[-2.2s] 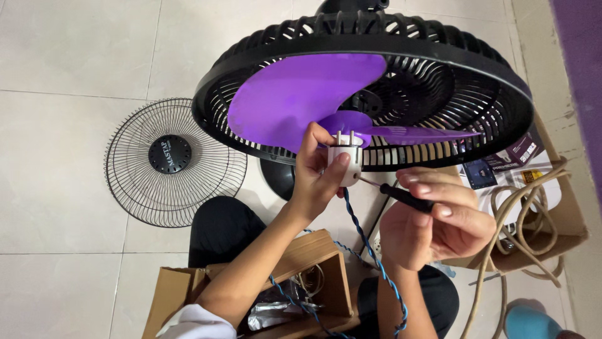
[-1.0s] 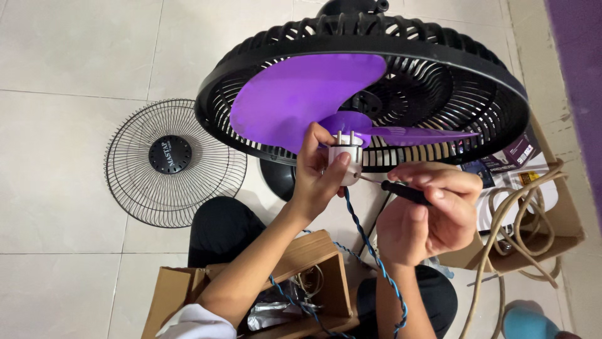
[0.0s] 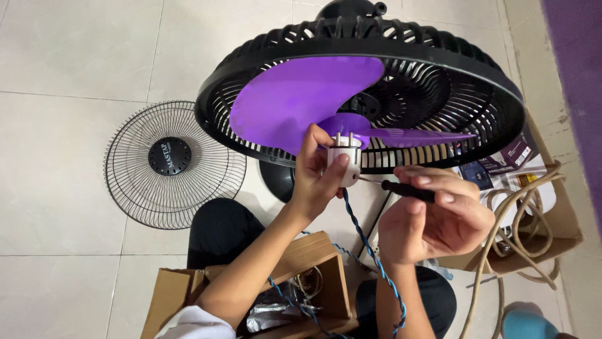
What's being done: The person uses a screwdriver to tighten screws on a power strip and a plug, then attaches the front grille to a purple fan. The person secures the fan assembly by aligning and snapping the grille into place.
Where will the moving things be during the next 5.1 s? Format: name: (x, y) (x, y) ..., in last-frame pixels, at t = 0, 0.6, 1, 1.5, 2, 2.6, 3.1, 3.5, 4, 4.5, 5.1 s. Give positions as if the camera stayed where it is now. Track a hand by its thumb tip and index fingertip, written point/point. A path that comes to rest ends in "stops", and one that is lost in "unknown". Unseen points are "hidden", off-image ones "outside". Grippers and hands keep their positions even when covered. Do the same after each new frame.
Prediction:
right hand: (422, 198)/(450, 195) (416, 197)/(447, 193) (414, 204)/(433, 195) (419, 197)/(449, 200) (423, 194)/(449, 194) (431, 201)/(448, 205) (414, 198)/(435, 191) (422, 195)/(440, 190) (439, 204)/(453, 200) (424, 197)/(444, 196) (427, 210)/(444, 190)

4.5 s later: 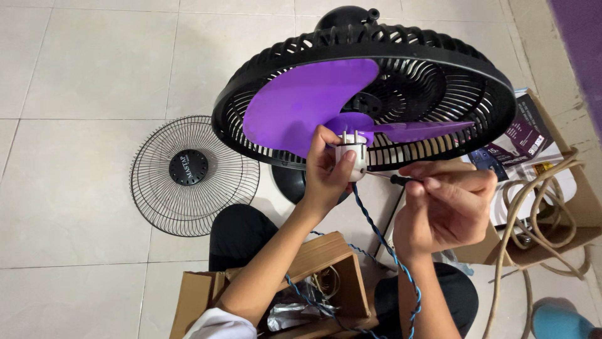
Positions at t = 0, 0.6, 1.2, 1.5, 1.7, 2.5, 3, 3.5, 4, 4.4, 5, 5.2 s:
white plug with blue-black twisted cord: (352, 160) (352, 161) (352, 160) (352, 160) (352, 160) (350, 162) (351, 162) (351, 162) (351, 161) (346, 163) (358, 218) (372, 243)
black-handled screwdriver: (402, 181) (401, 178) (404, 176) (403, 178) (403, 179) (402, 173) (403, 175) (403, 176) (403, 177) (407, 191) (469, 330) outside
left hand: (353, 151)/(340, 145) (352, 152)/(338, 146) (352, 151)/(339, 145) (352, 151)/(338, 146) (352, 150)/(338, 146) (353, 153)/(338, 148) (353, 153)/(338, 150) (353, 153)/(338, 149) (352, 153)/(337, 148) (346, 155)/(333, 150) (363, 211)/(339, 196) (377, 236)/(351, 220)
right hand: (420, 182)/(439, 180) (424, 193)/(438, 174) (427, 186)/(447, 182) (424, 187)/(450, 181) (422, 185)/(452, 183) (418, 163)/(454, 169) (419, 175)/(439, 168) (418, 172)/(446, 176) (413, 174)/(449, 183) (421, 183)/(467, 205) outside outside

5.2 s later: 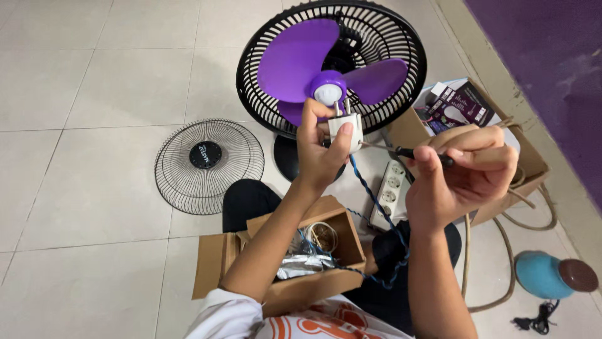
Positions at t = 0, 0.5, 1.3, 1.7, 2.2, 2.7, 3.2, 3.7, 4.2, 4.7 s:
white plug with blue-black twisted cord: (346, 133) (375, 157) (364, 155) (357, 151) (353, 132) (340, 105) stops
black-handled screwdriver: (409, 153) (453, 187) (437, 196) (425, 183) (410, 149) (384, 114) stops
left hand: (349, 125)/(332, 120) (383, 152)/(360, 141) (371, 150)/(350, 141) (363, 145)/(343, 137) (358, 126)/(339, 118) (345, 101)/(330, 94) (343, 101)/(329, 99) stops
right hand: (422, 141)/(461, 157) (510, 201)/(499, 183) (475, 216)/(494, 197) (460, 204)/(469, 180) (432, 155)/(441, 140) (393, 118)/(396, 111) (394, 118)/(396, 110) (398, 117)/(406, 108) (395, 120)/(411, 118) (394, 117)/(404, 112)

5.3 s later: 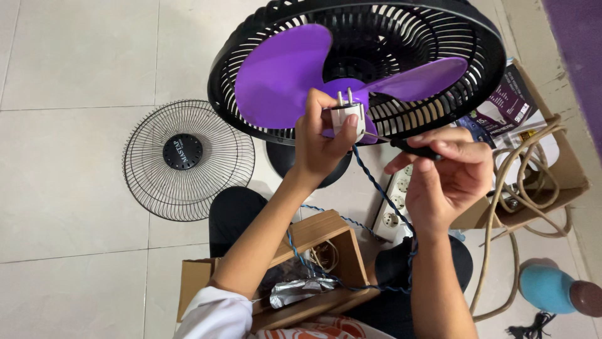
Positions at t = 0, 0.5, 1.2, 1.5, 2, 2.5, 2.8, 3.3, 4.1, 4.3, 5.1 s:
white plug with blue-black twisted cord: (348, 121) (346, 124) (350, 130) (356, 132) (358, 137) (360, 142) (360, 144) (367, 148) (328, 178) (377, 176) (391, 147)
black-handled screwdriver: (407, 146) (408, 156) (425, 182) (444, 200) (465, 233) (486, 260) (481, 270) (479, 262) (384, 205) hidden hidden
left hand: (353, 114)/(335, 110) (351, 120)/(331, 115) (357, 138)/(334, 128) (365, 150)/(339, 134) (372, 165)/(345, 147) (380, 177)/(350, 156) (380, 183)/(350, 162) (388, 188)/(357, 166) (301, 184)/(295, 174) (236, 175)/(232, 170) (195, 179)/(188, 170)
right hand: (424, 156)/(443, 148) (434, 173)/(442, 157) (458, 201)/(481, 185) (485, 229)/(500, 203) (513, 265)/(523, 235) (542, 300)/(550, 262) (519, 293)/(555, 276) (521, 265)/(527, 286) (370, 205)/(374, 214) (395, 200)/(395, 204) (417, 201)/(424, 203)

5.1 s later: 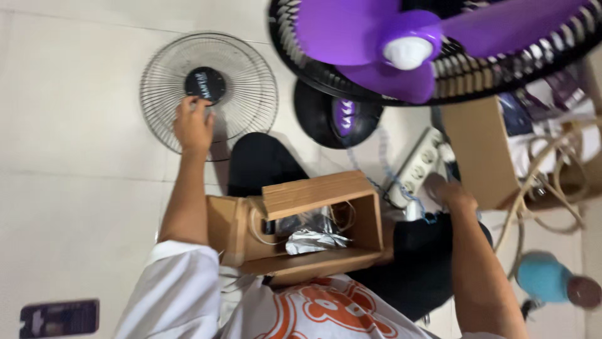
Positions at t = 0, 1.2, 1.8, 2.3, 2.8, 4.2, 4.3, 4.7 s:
black wire front fan grille: (206, 89) (190, 77) (194, 84) (196, 76) (181, 87) (456, 103) (451, 100) (435, 91)
left hand: (212, 116)/(206, 104) (149, 96)/(124, 109) (144, 80)/(130, 102) (93, 72)/(115, 82) (61, 28)/(87, 50) (306, 15)/outside (299, 15)/outside (304, 21)/outside
right hand: (432, 184)/(438, 188) (254, 80)/(250, 75) (243, 89)/(256, 81) (270, 89)/(267, 87) (255, 75)/(273, 57) (557, 158)/(537, 128) (559, 144)/(539, 116) (531, 125)/(530, 92)

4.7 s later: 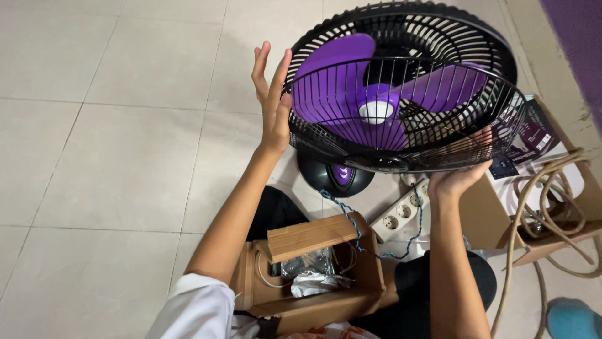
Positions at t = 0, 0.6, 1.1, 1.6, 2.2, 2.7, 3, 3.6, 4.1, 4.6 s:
black wire front fan grille: (397, 132) (395, 121) (394, 118) (393, 112) (392, 110) (390, 112) (391, 113) (378, 118) (374, 119) (374, 121)
left hand: (287, 95)/(289, 52) (289, 88)/(285, 44) (289, 86)/(282, 42) (292, 80)/(283, 38) (292, 78)/(295, 41) (293, 81)/(295, 45) (299, 84)/(300, 50) (346, 60)/(353, 31) (343, 62)/(354, 43) (343, 61)/(350, 51)
right hand: (490, 151)/(481, 126) (487, 148)/(467, 128) (484, 146)/(466, 128) (479, 145)/(461, 126) (482, 141)/(468, 123) (489, 140)/(473, 121) (494, 138)/(471, 117) (489, 97)/(473, 77) (468, 93)/(456, 70) (471, 95)/(449, 70)

